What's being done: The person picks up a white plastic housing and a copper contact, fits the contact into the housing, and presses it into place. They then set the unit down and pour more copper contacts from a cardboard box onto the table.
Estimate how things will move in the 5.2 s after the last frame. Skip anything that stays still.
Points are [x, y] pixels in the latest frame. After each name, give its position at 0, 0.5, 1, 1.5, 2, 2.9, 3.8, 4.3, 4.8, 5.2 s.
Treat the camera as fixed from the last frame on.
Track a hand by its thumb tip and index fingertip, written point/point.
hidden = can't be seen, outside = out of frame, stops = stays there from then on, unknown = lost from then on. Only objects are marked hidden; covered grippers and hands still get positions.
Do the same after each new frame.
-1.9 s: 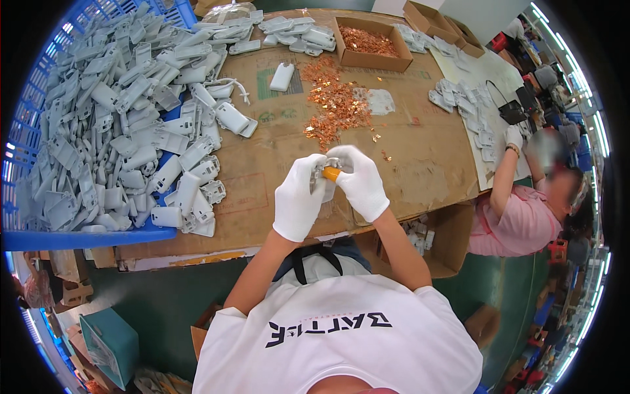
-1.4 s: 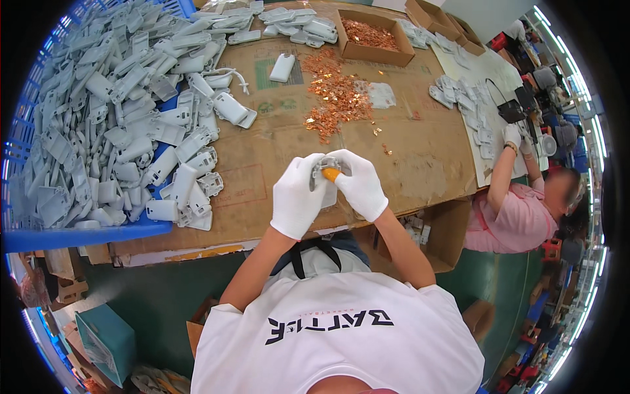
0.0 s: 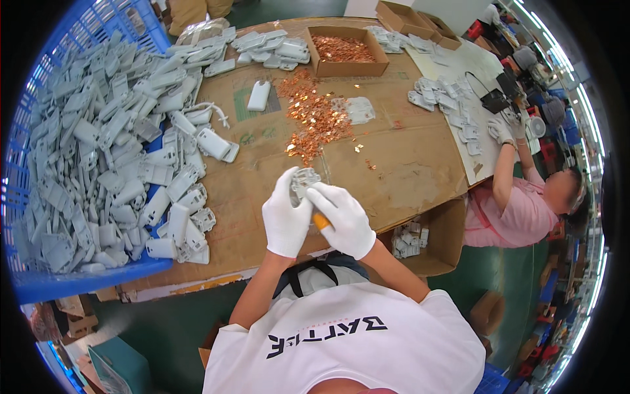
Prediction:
white plastic housing: [304, 187] [412, 109] [421, 100] stops
white plastic housing: hidden hidden hidden [217, 152] [206, 132] [281, 187] [338, 227] [344, 228] [327, 218] [323, 233]
left hand: [306, 195]/[297, 171] [228, 162]/[214, 133] [206, 165]/[210, 143] [193, 143]/[194, 138] [199, 124]/[196, 117] [289, 183]/[280, 160] [324, 221]/[325, 211] [324, 226]/[324, 214] [312, 217]/[314, 199] [309, 226]/[306, 209]
right hand: [320, 217]/[311, 192] [413, 117]/[409, 105] [372, 118]/[369, 107] [361, 118]/[360, 116] [286, 161]/[279, 154] [295, 178]/[291, 169] [324, 220]/[323, 210] [323, 219]/[329, 211] [314, 231]/[312, 211] [313, 239]/[311, 219]

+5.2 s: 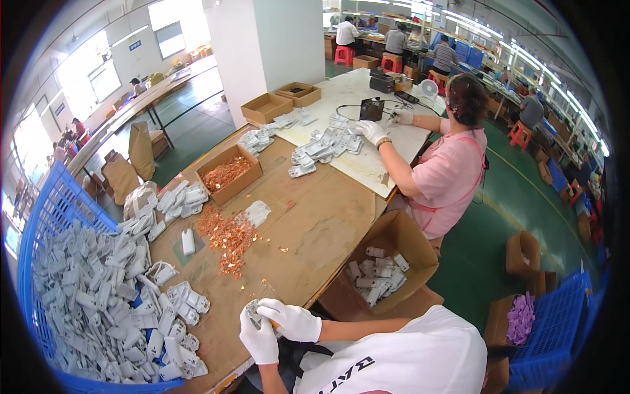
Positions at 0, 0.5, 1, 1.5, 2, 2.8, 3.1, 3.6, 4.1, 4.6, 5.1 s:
white plastic housing: [256, 314] [225, 341] [210, 318] [207, 304] [221, 299] [254, 231] [300, 167] [293, 160] [293, 160] hidden hidden
white plastic housing: [195, 300] [195, 300] [195, 300] [195, 300] [195, 300] [195, 300] [195, 300] [202, 298] [234, 300] [244, 302] [236, 311]
left hand: [262, 315]/[254, 304] [240, 335]/[233, 324] [235, 316]/[225, 300] [237, 311]/[222, 294] [242, 312]/[232, 299] [265, 255]/[258, 243] [195, 297]/[193, 277] [191, 302]/[192, 288] [235, 298]/[227, 288] [245, 303]/[230, 293] [235, 309]/[220, 301]
right hand: [272, 323]/[259, 310] [250, 341]/[231, 334] [252, 322]/[232, 312] [252, 317]/[227, 304] [258, 322]/[235, 309] [282, 260]/[260, 246] [313, 168]/[304, 158] [283, 240]/[274, 238] [290, 238]/[288, 239] [271, 239]/[265, 239] [233, 298]/[232, 294]

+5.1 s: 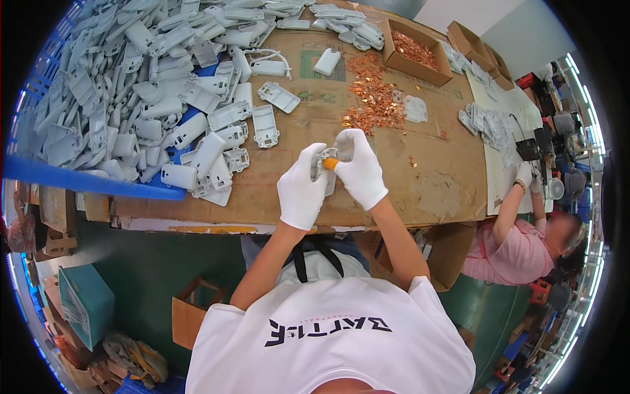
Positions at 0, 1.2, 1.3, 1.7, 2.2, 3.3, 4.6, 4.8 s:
white plastic housing: [326, 170] [339, 174] [340, 173] [343, 166] [357, 170] [364, 179] [346, 182] [347, 184]
left hand: [325, 167]/[318, 147] [325, 182]/[339, 161] [326, 180]/[340, 159] [332, 174]/[344, 155] [351, 181]/[352, 154] [352, 190]/[350, 165] [337, 195]/[337, 172] [339, 198]/[338, 172]
right hand: [332, 155]/[334, 150] [346, 180]/[346, 157] [346, 179]/[347, 157] [351, 174]/[352, 154] [360, 189]/[361, 167] [363, 195]/[361, 178] [352, 208]/[350, 181] [348, 208]/[353, 183]

